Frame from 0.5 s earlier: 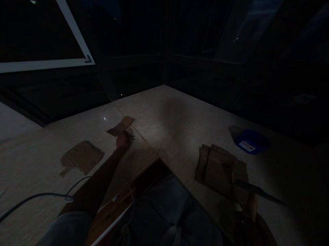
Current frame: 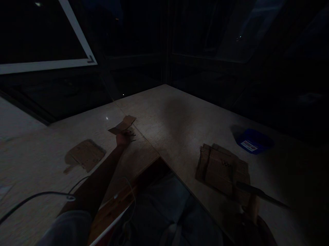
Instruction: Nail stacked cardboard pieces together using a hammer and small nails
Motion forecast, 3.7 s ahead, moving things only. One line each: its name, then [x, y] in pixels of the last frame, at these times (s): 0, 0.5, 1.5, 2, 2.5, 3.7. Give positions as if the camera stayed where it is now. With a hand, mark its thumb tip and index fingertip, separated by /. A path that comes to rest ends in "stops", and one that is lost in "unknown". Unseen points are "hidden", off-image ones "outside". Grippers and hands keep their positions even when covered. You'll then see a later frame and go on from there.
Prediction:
hammer with wooden handle: hidden hidden [242, 185] [241, 185] [247, 177] [243, 173]
small dark nail: hidden [152, 136] [220, 160] [220, 160] [220, 161] [218, 162]
left hand: [130, 134]/[131, 133] [154, 133]/[154, 134] [220, 161]/[223, 162] [219, 160]/[221, 162] [218, 161]/[221, 163] [216, 163]/[218, 166]

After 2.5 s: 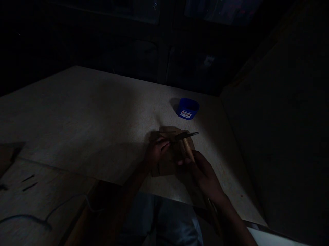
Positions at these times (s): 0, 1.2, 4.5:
right hand: [187, 158]/[182, 157] [183, 154]/[177, 150] unknown

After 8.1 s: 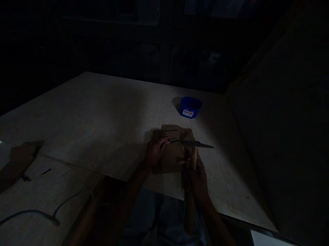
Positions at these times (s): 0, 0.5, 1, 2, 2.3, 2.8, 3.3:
hammer with wooden handle: hidden hidden hidden [181, 149] [185, 148] [193, 149] [195, 151]

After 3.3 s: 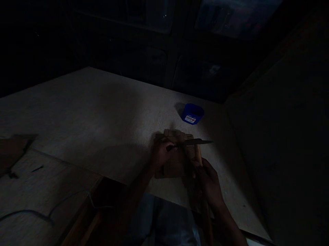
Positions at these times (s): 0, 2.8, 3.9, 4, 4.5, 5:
hammer with wooden handle: [199, 157] [192, 157] [193, 155] [193, 154] [179, 155] [183, 154]
small dark nail: [38, 169] [167, 144] stops
left hand: [175, 148]/[175, 147] [169, 144]/[167, 145] [168, 148]/[170, 145] [168, 148]/[170, 145] stops
right hand: [196, 161]/[194, 169] [187, 161]/[185, 155] unknown

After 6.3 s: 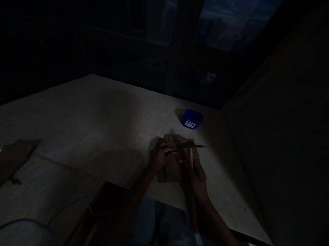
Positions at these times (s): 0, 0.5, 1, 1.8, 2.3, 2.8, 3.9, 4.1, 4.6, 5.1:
hammer with wooden handle: [191, 161] hidden hidden [194, 182] [195, 185] [203, 169] [195, 157] [196, 158] [202, 159] [202, 158]
small dark nail: hidden hidden outside outside outside [113, 161] [170, 159] [171, 159] [174, 159] [180, 160]
left hand: [174, 152]/[174, 151] [173, 153]/[174, 150] [132, 152]/[131, 145] [15, 184]/[19, 187] [13, 188]/[15, 191] [115, 156]/[117, 152] [170, 156]/[167, 156] [171, 157]/[168, 156] [172, 156]/[170, 155] [174, 158]/[175, 157]

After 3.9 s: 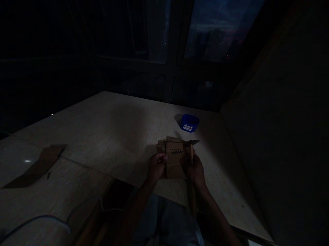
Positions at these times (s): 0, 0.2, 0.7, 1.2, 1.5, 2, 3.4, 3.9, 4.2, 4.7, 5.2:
hammer with wooden handle: [192, 156] [193, 157] [196, 158] [198, 157] [198, 157] [198, 157] [201, 154] [190, 157] [185, 158] [187, 158] [197, 157]
small dark nail: [165, 156] [166, 156] [168, 155] [174, 157] [176, 151] [177, 150] [177, 151] stops
left hand: [168, 156]/[166, 156] [169, 157]/[167, 157] [170, 156]/[169, 156] [173, 158]/[173, 158] [175, 152]/[175, 151] [176, 152]/[177, 152] [176, 155]/[177, 152] [175, 156]/[176, 150] [175, 157]/[175, 151] [175, 157]/[176, 151] [178, 157]/[179, 151]
right hand: [182, 159]/[187, 156] [183, 159]/[187, 156] [185, 159]/[191, 159] [188, 161]/[193, 159] [189, 160]/[193, 159] [189, 159]/[194, 158] [198, 155]/[194, 159] [188, 161]/[185, 164] [183, 162]/[180, 163] [185, 162]/[182, 164] [194, 160]/[191, 163]

